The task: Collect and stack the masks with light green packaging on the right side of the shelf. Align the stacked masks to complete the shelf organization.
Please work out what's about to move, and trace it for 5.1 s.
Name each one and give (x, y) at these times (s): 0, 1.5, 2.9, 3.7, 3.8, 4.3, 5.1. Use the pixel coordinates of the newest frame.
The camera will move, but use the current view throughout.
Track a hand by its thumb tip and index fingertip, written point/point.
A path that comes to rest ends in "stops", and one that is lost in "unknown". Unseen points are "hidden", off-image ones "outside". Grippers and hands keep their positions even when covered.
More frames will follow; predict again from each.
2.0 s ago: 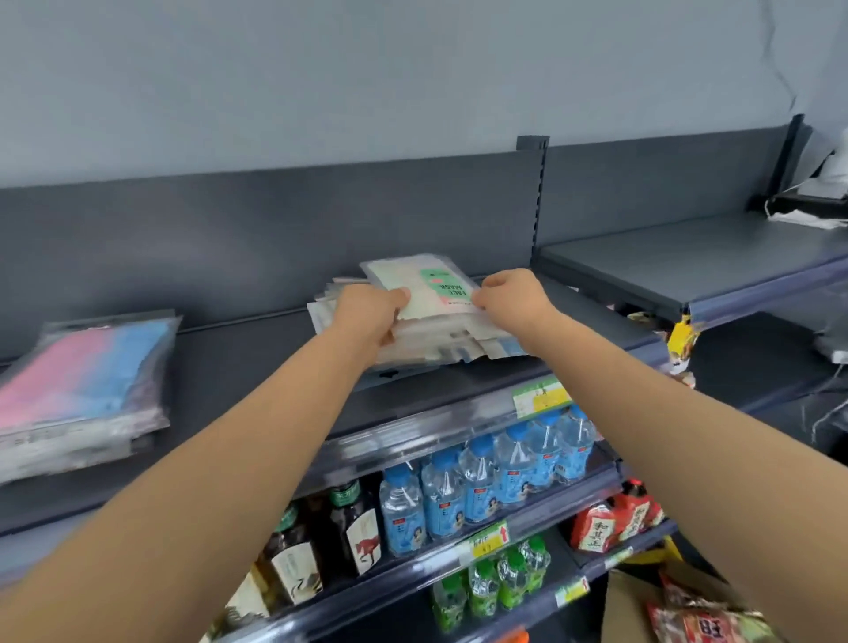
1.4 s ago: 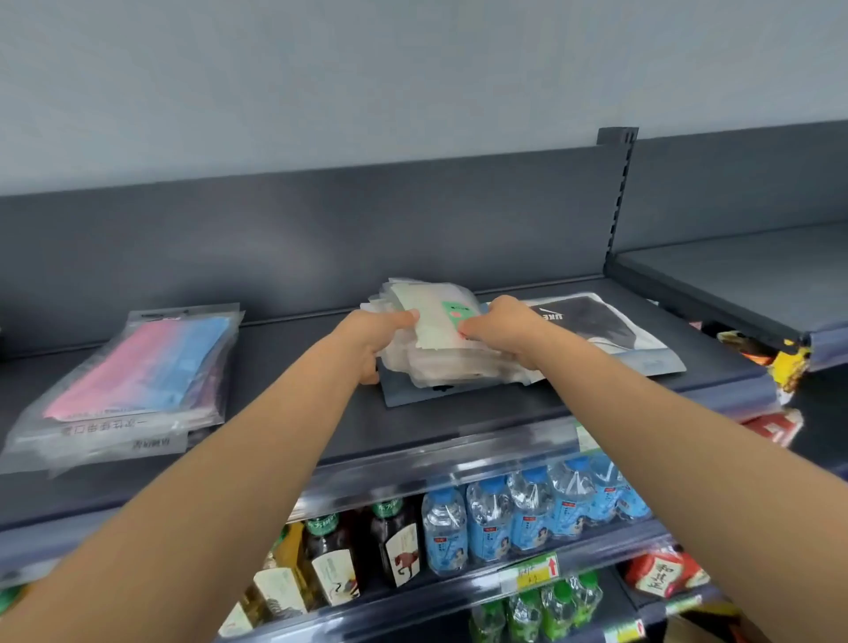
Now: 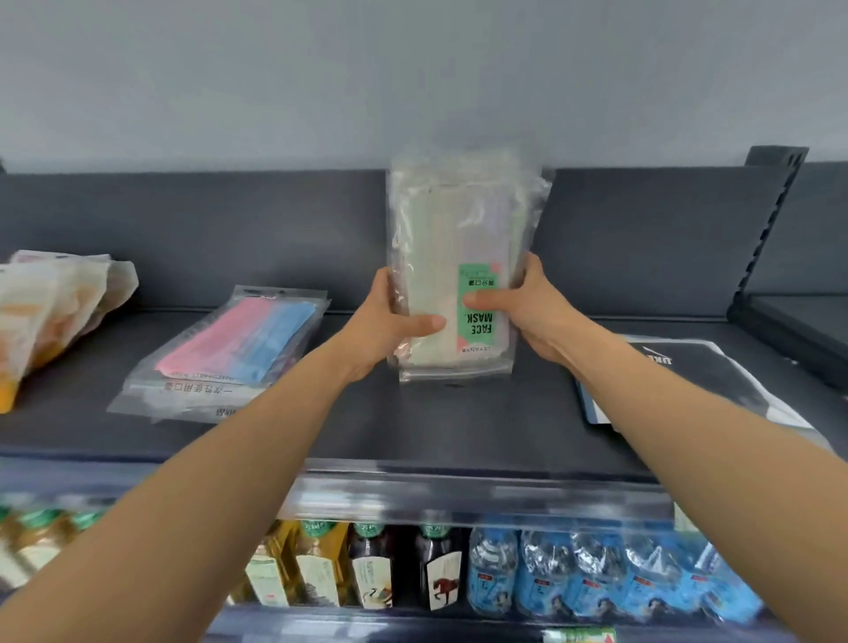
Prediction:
stack of light green mask packs: (460, 265) (499, 272) (475, 352) stops
stack of black mask packs: (702, 382) (702, 382) (702, 382) (680, 364) (683, 348) (677, 317) (674, 366)
left hand: (444, 326)/(419, 280) (482, 332)/(444, 293) (553, 295)/(526, 275) (665, 371)/(632, 357) (659, 357)/(634, 337) (662, 344)/(625, 301) (675, 364)/(646, 358)
right hand: (462, 306)/(496, 259) (483, 335)/(522, 300) (665, 322)/(682, 334) (707, 355)/(722, 355) (708, 337)/(735, 344) (725, 339)/(746, 315) (730, 373)/(755, 369)

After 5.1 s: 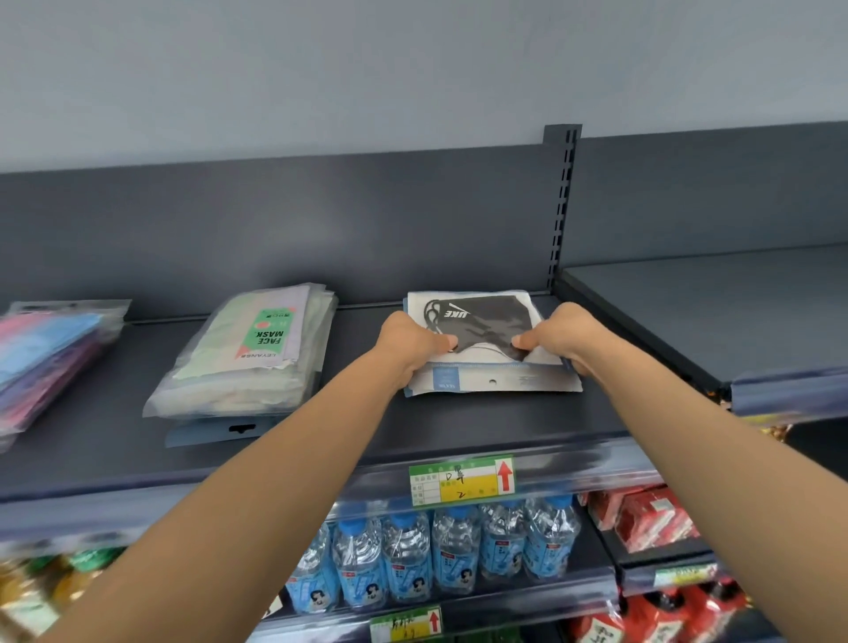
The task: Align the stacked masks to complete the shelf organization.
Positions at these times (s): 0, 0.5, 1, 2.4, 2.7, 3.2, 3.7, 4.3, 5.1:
stack of black mask packs: (484, 341) (462, 331) (462, 331) (462, 331) (462, 331) (462, 331) (462, 331) hidden hidden
stack of pink and blue mask packs: (42, 361) (42, 361) (42, 361) (9, 291) (5, 288) (29, 357) outside outside outside
left hand: (458, 339)/(432, 336) (357, 282)/(351, 259) outside outside outside outside outside outside outside
right hand: (510, 342)/(536, 336) (393, 286)/(401, 267) outside/(56, 324) outside/(6, 293) outside/(4, 298) outside/(36, 375) outside outside outside

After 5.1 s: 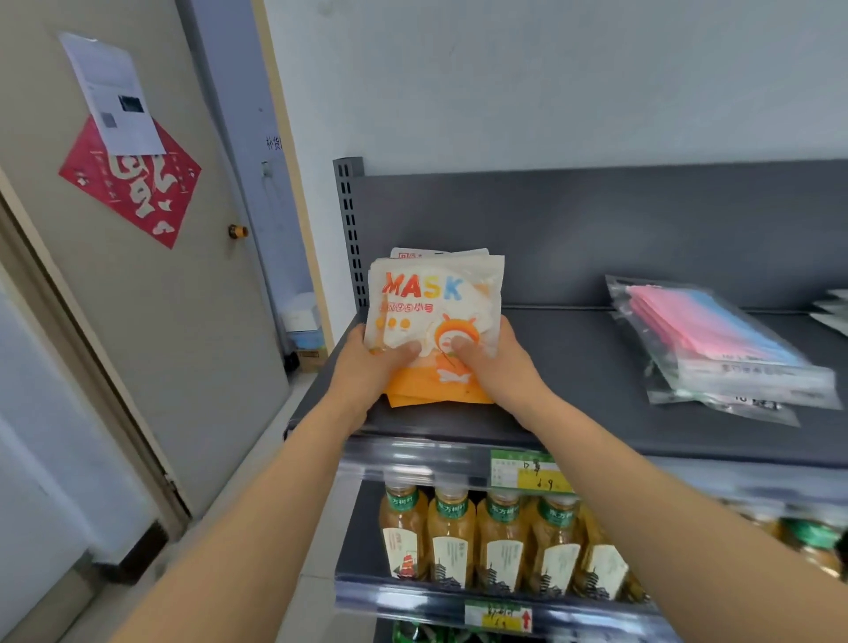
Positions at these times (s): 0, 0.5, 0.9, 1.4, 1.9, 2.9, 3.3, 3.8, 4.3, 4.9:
stack of orange children's mask packs: (435, 327) (434, 322) (438, 325) (435, 325) (446, 319) (437, 327) (440, 336) (434, 330) (435, 289) (439, 323)
left hand: (427, 339)/(392, 322) (417, 322)/(394, 310) (417, 314)/(390, 309) (431, 386)/(369, 301) (439, 385)/(390, 311) (436, 387)/(361, 315) (436, 396)/(376, 316) (423, 350)/(409, 330) (426, 339)/(390, 296) (423, 379)/(414, 315)
right hand: (448, 332)/(468, 310) (452, 340)/(472, 317) (445, 335)/(469, 328) (456, 357)/(478, 321) (464, 338)/(488, 300) (442, 357)/(472, 308) (443, 387)/(475, 314) (443, 344)/(485, 315) (442, 336)/(463, 290) (446, 375)/(450, 310)

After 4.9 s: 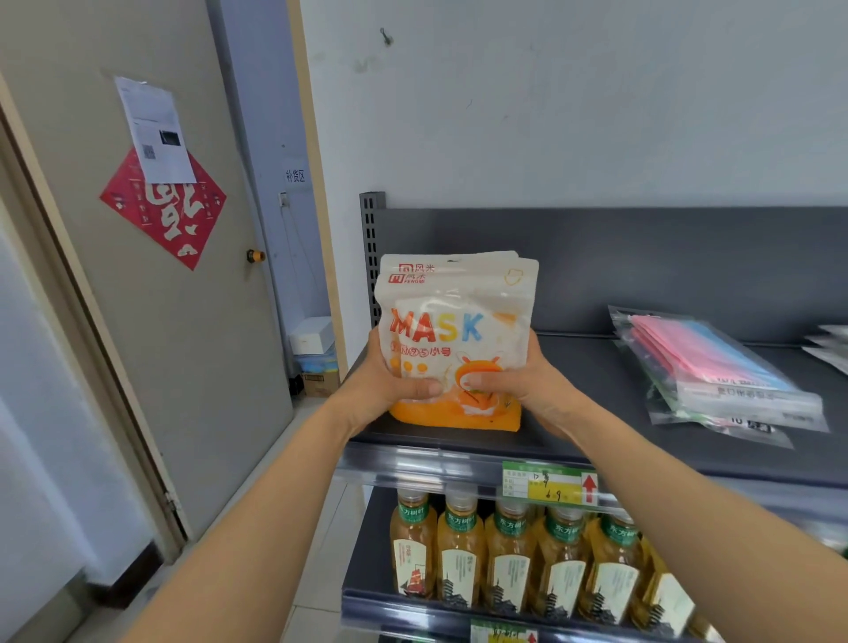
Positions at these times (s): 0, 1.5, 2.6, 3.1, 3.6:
stack of orange children's mask packs: (456, 341) (447, 325) (447, 329) (451, 326) (449, 335)
left hand: (440, 391)/(433, 332) (420, 299)/(393, 287) (447, 371)/(407, 296) (448, 351)/(404, 290) (446, 355)/(398, 293)
right hand: (462, 387)/(466, 330) (472, 304)/(486, 307) (489, 296)/(510, 290) (494, 306)/(503, 294) (499, 302)/(515, 303)

